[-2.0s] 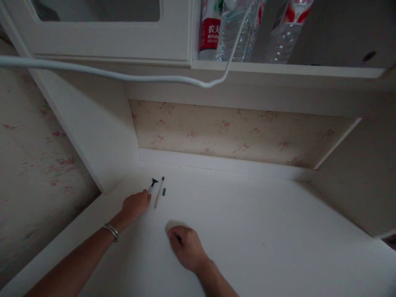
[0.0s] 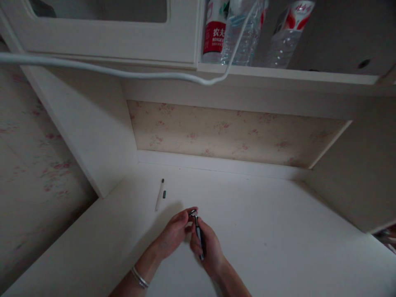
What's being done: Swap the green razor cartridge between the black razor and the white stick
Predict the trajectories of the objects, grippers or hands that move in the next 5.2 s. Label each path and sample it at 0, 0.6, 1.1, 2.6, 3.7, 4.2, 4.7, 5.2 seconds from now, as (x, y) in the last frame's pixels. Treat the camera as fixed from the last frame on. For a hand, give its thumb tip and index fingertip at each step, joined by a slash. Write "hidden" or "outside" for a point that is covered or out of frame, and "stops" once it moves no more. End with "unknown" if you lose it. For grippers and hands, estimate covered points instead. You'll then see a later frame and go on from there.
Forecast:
black and silver razor handle: (199, 236) (200, 234) (207, 221) (208, 212) (204, 212) stops
green razor cartridge: (193, 211) (193, 212) (184, 203) (195, 219) (196, 220) (195, 219) (198, 222) (204, 226)
left hand: (188, 213)/(196, 209) (189, 213)/(196, 210) (183, 206)/(187, 203) (199, 227)/(196, 213) (199, 227)/(196, 214) (198, 225)/(194, 212) (200, 230)/(197, 216) (201, 232)/(201, 219)
right hand: (199, 217)/(194, 232) (199, 216)/(196, 232) (209, 212)/(200, 211) (210, 212)/(209, 212) (207, 214)/(206, 211) (205, 214)/(203, 216) (201, 219)/(199, 223) (204, 222)/(203, 228)

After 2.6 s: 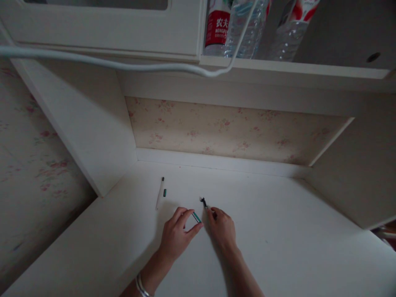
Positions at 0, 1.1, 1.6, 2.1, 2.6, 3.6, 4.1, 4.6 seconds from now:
green razor cartridge: (196, 218) (197, 219) (196, 217) (199, 220) (205, 224) (201, 220) (196, 217) (195, 216)
left hand: (200, 225)/(197, 211) (200, 226)/(197, 212) (199, 223)/(195, 211) (201, 228)/(198, 214) (202, 230)/(202, 217) (193, 220)/(197, 217) (188, 218)/(192, 213) (187, 217)/(191, 214)
right hand: (211, 210)/(209, 210) (207, 213)/(207, 209) (206, 212)/(203, 214) (202, 218)/(200, 222) (205, 220)/(204, 227) (199, 220)/(197, 227) (167, 208)/(164, 201) (160, 202)/(158, 201)

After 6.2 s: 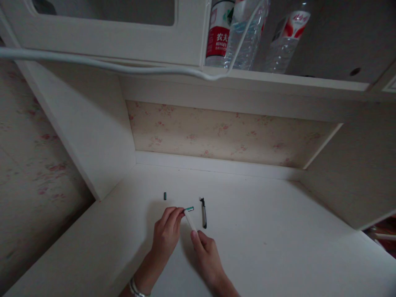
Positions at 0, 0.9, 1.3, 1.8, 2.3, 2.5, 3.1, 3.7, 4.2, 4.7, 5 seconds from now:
white stick brush: (192, 227) (200, 221) (194, 225) (194, 227) (199, 222) (193, 227) (193, 228) (198, 223) stops
right hand: (194, 231)/(197, 247) (200, 225)/(200, 244) (195, 230)/(195, 248) (194, 231)/(195, 249) (199, 228)/(198, 245) (194, 232)/(195, 249) (195, 233)/(196, 251) (197, 231)/(197, 249) (194, 234)/(191, 249) stops

